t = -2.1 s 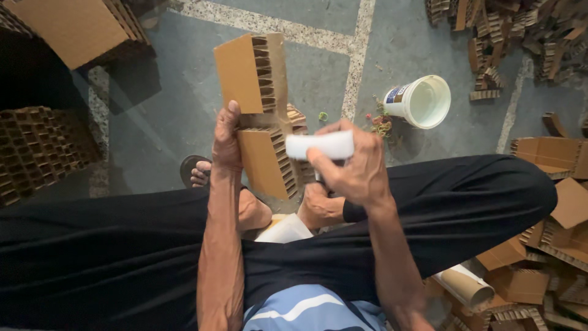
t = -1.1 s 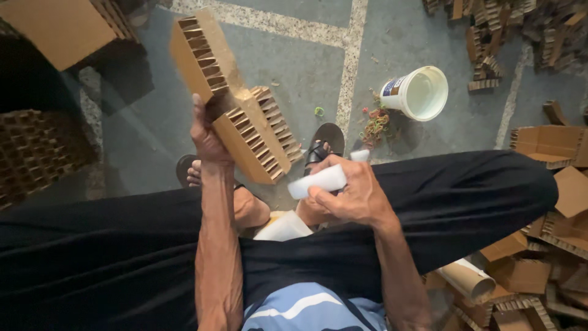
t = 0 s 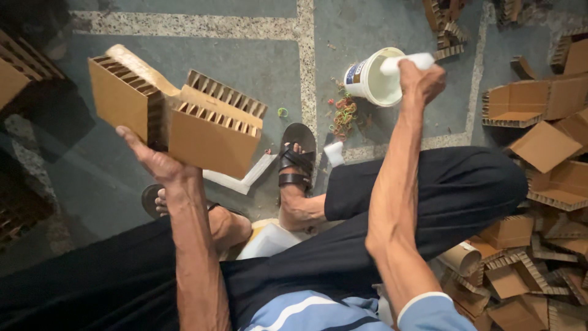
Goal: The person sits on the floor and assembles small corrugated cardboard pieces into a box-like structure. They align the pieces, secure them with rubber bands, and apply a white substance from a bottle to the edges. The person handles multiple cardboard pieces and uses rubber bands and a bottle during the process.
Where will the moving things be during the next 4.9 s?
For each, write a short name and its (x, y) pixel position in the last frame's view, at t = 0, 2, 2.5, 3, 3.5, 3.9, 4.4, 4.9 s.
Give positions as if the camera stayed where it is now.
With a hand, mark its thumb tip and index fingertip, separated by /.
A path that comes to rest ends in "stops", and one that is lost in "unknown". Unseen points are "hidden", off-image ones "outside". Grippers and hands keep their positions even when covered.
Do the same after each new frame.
three-panel honeycomb cardboard piece: (175, 115) (170, 122) (174, 115) (183, 93) (205, 78) (212, 93) (219, 91) (217, 94)
white foam applicator: (407, 63) (211, 100) (215, 94) (230, 114) (431, 61) (398, 74) (372, 83) (236, 109)
left hand: (119, 135)/(139, 106) (173, 136)/(172, 120) (172, 134)/(175, 116) (165, 123)/(163, 105) (183, 100)/(184, 90) (192, 121)/(165, 131) (201, 120)/(191, 136) (206, 120)/(194, 137)
right hand: (401, 62)/(412, 66) (203, 93)/(210, 82) (202, 96)/(237, 64) (221, 119)/(227, 106) (423, 59)/(441, 59) (389, 75)/(400, 76) (376, 77)/(375, 81) (228, 112)/(235, 102)

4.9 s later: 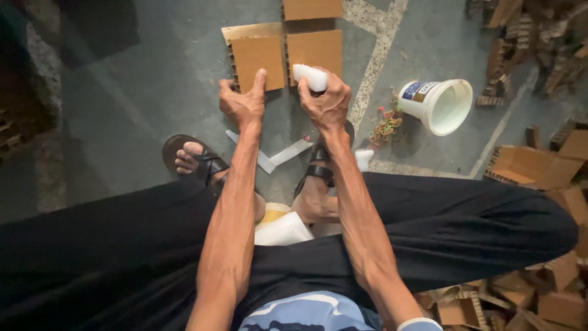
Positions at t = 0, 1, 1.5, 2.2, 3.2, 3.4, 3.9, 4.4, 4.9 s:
three-panel honeycomb cardboard piece: (285, 48) (290, 52) (288, 44) (292, 46) (276, 36) stops
white foam applicator: (311, 77) (338, 48) outside (311, 3) (303, 14) (308, 19) (320, 58) (314, 43) (304, 1)
left hand: (262, 70)/(238, 82) (266, 80)/(249, 88) (266, 75)/(252, 84) (269, 76)/(251, 85) (232, 7)/outside (233, 7)/outside (231, 7)/outside (231, 6)/outside (231, 9)/outside
right hand: (302, 76)/(312, 68) (331, 52)/(336, 48) outside (307, 11)/(316, 6) (295, 17)/(306, 6) (299, 19)/(318, 10) (311, 64)/(321, 62) (309, 50)/(323, 46) (294, 5)/(303, 0)

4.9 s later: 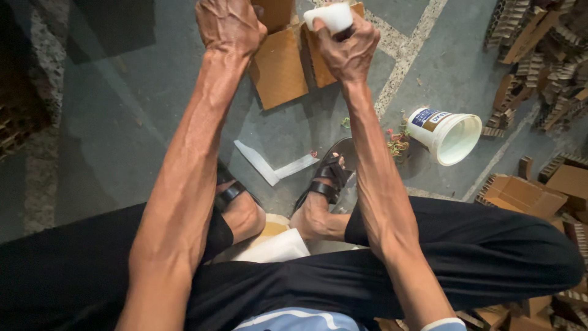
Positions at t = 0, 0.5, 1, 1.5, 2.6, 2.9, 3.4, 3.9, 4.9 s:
three-panel honeycomb cardboard piece: (290, 50) (293, 50) (293, 42) (305, 44) (444, 51) stops
white foam applicator: (329, 17) (337, 54) (334, 83) (339, 92) (477, 119) (465, 135) (437, 134) (455, 136) (327, 49)
three-panel honeycomb cardboard piece: hidden hidden hidden outside outside outside (246, 2) (247, 1) (274, 14)
right hand: (318, 20)/(327, 15) (326, 59)/(332, 55) (326, 84)/(332, 79) (334, 92)/(339, 85) (467, 112)/(480, 116) (458, 132)/(475, 141) (436, 135)/(447, 139) (451, 135)/(457, 139) (342, 52)/(330, 47)

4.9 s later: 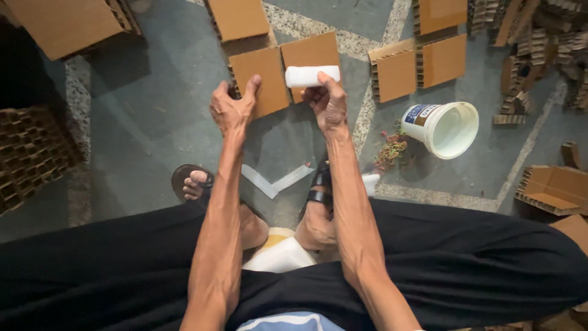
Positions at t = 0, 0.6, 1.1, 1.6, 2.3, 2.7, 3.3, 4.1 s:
white foam applicator: (312, 75) (309, 83) (311, 81) (309, 57) (318, 64) (313, 89) (409, 92) (460, 132)
three-panel honeycomb cardboard piece: (265, 59) (267, 55) (268, 61) (268, 58) (269, 56) (266, 53) (272, 72) (269, 69)
left hand: (258, 79)/(235, 86) (245, 65)/(247, 72) (249, 73)/(253, 78) (249, 72)/(254, 78) (248, 71)/(252, 78) (241, 67)/(245, 70) (253, 78)/(239, 88) (237, 56)/outside
right hand: (325, 75)/(317, 73) (307, 86)/(315, 78) (310, 81)/(312, 75) (309, 63)/(311, 57) (317, 71)/(322, 63) (306, 95)/(312, 88) (400, 104)/(419, 93) (454, 130)/(466, 131)

